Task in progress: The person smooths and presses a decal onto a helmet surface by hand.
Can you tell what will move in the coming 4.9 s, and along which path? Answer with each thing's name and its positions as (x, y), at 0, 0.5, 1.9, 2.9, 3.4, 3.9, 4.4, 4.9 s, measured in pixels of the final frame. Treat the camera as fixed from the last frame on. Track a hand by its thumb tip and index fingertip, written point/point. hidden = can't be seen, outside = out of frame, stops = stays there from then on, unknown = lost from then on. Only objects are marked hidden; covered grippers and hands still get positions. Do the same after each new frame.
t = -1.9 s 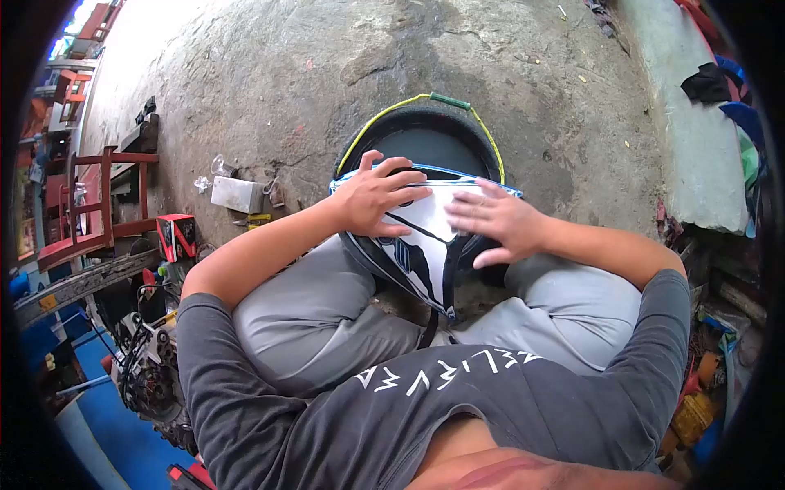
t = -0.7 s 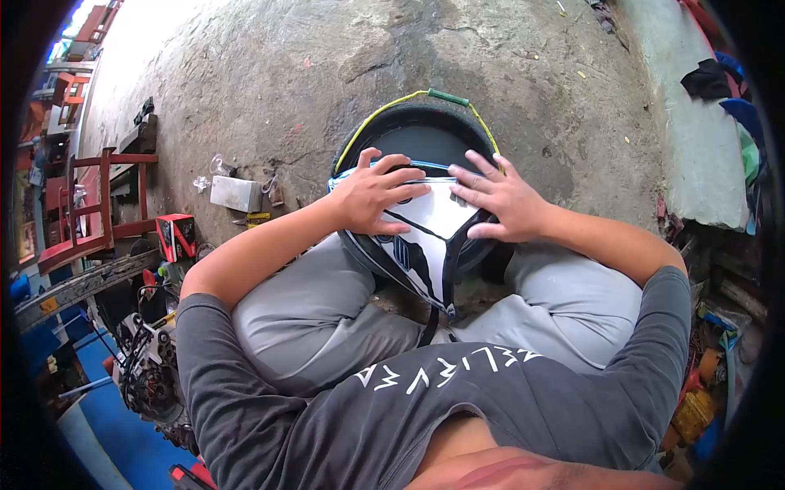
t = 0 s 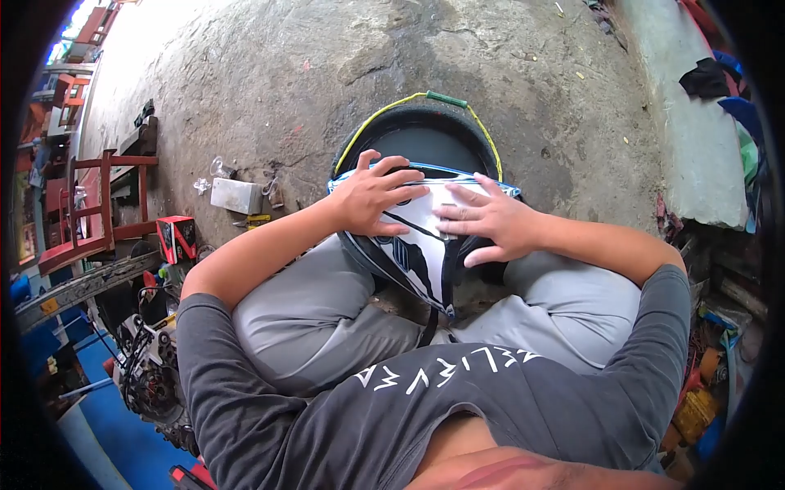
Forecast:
small dark sandpaper piece: (450, 210) (451, 200) (446, 218) (463, 203) (462, 209) (465, 205) (469, 202) (474, 205)
right hand: (468, 265)/(440, 230) (463, 230)/(447, 189) (465, 259)/(443, 225) (475, 234)/(460, 193) (480, 255)/(457, 221) (485, 242)/(465, 209) (484, 235)/(465, 200) (489, 254)/(464, 218)

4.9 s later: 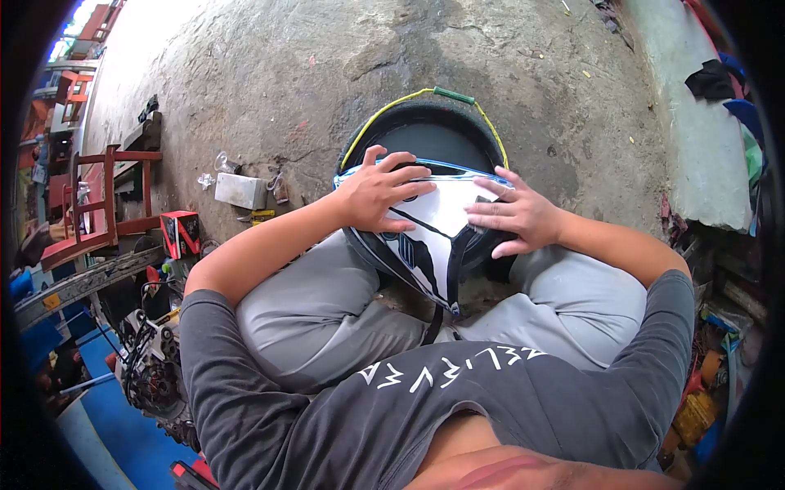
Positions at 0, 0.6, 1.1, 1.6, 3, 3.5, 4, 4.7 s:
small dark sandpaper piece: (481, 202) (483, 188) hidden hidden (448, 214) (454, 192) (462, 200) hidden
right hand: (495, 252)/(470, 215) (491, 244)/(470, 205) (481, 245)/(457, 207) (475, 242)/(455, 208) (469, 254)/(443, 208) (468, 228)/(451, 178) (481, 265)/(451, 219) (492, 251)/(466, 213)

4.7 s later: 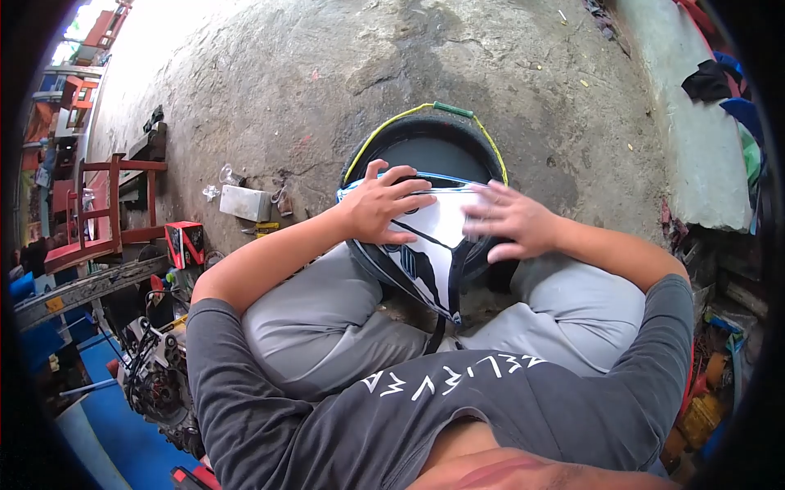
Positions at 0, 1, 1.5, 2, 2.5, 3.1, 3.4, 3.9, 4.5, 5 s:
small dark sandpaper piece: hidden (472, 205) (466, 208) (460, 212) (454, 216) (454, 199) (451, 196) (446, 222) (467, 234) (515, 153)
right hand: (492, 261)/(466, 225) (483, 236)/(468, 195) (474, 269)/(450, 230) (472, 249)/(450, 211) (466, 250)/(449, 203) (465, 235)/(455, 193) (464, 241)/(450, 200) (469, 256)/(447, 217) (480, 255)/(472, 238) (515, 158)/(512, 151)

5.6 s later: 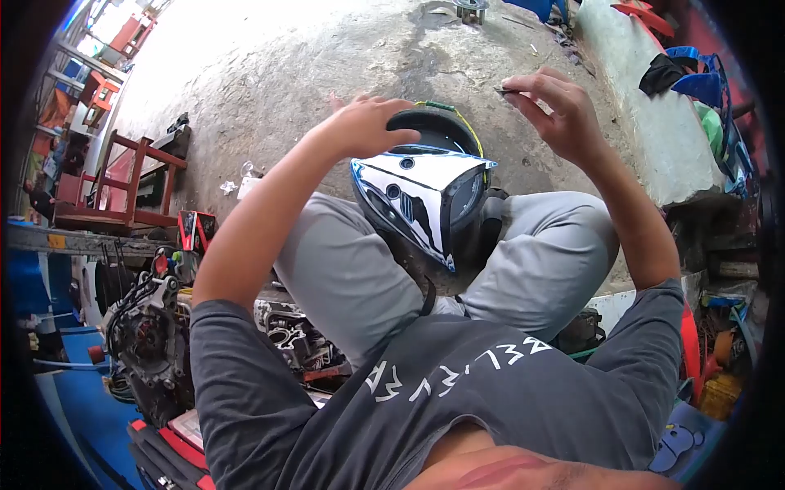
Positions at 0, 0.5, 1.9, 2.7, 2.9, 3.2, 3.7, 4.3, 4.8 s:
small dark sandpaper piece: (507, 91) (514, 142) (452, 181) (457, 179) (477, 172) (469, 170) (475, 174) (455, 185) (467, 174)
left hand: (415, 141)/(407, 104) (448, 193)/(430, 150) (432, 205)/(415, 170) (433, 205)/(416, 170) unknown
right hand: (512, 99)/(507, 86) (517, 143)/(495, 109) (447, 185)/(449, 178) (453, 181)/(459, 165) (466, 170)/(473, 159) (458, 174)/(466, 163) (462, 174)/(471, 163) (444, 190)/(453, 172) (452, 178)/(463, 164)

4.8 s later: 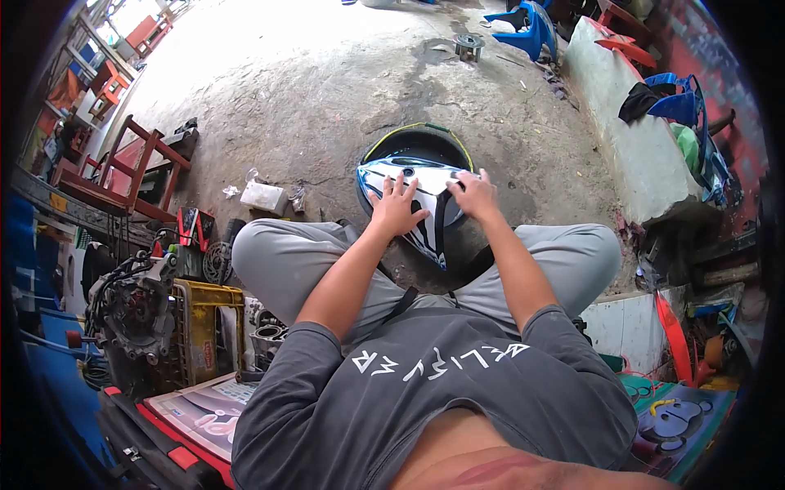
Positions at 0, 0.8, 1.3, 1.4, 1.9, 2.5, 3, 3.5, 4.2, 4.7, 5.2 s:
small dark sandpaper piece: (459, 183) (463, 182) (458, 184) (440, 183) (450, 177) (456, 186) (440, 189) (463, 181) (450, 189) (459, 183) (466, 182)
right hand: (446, 184)/(456, 175) (448, 182)/(460, 173) (445, 185)/(455, 175) (433, 193)/(441, 181) (446, 183)/(452, 174) (444, 183)/(455, 176) (429, 192)/(438, 180) (450, 180)/(459, 175) (436, 190)/(446, 176) (446, 181)/(455, 174) (454, 178)/(464, 172)

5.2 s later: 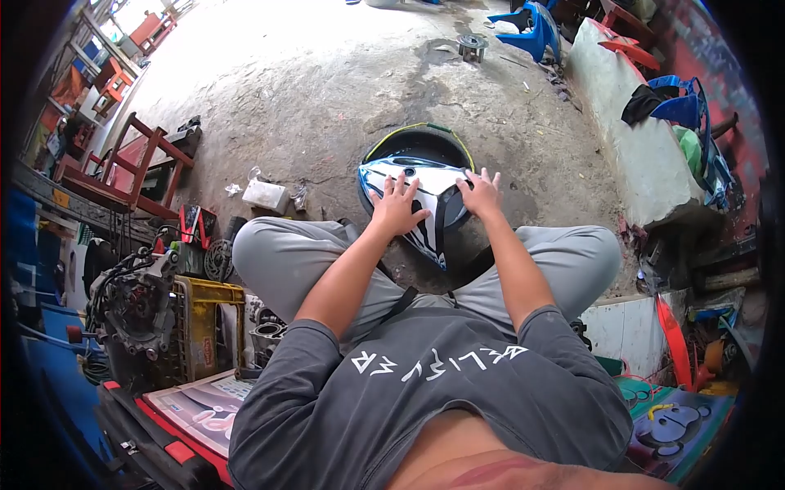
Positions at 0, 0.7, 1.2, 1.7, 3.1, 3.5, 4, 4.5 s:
small dark sandpaper piece: (467, 183) (451, 189) (446, 188) (455, 184) (445, 183) (444, 181) (444, 183) (461, 181)
right hand: (455, 179)/(465, 172) (439, 188)/(448, 176) (433, 191)/(441, 178) (442, 185)/(448, 175) (438, 186)/(451, 176) (436, 189)/(452, 174) (438, 185)/(452, 178) (449, 179)/(464, 172)

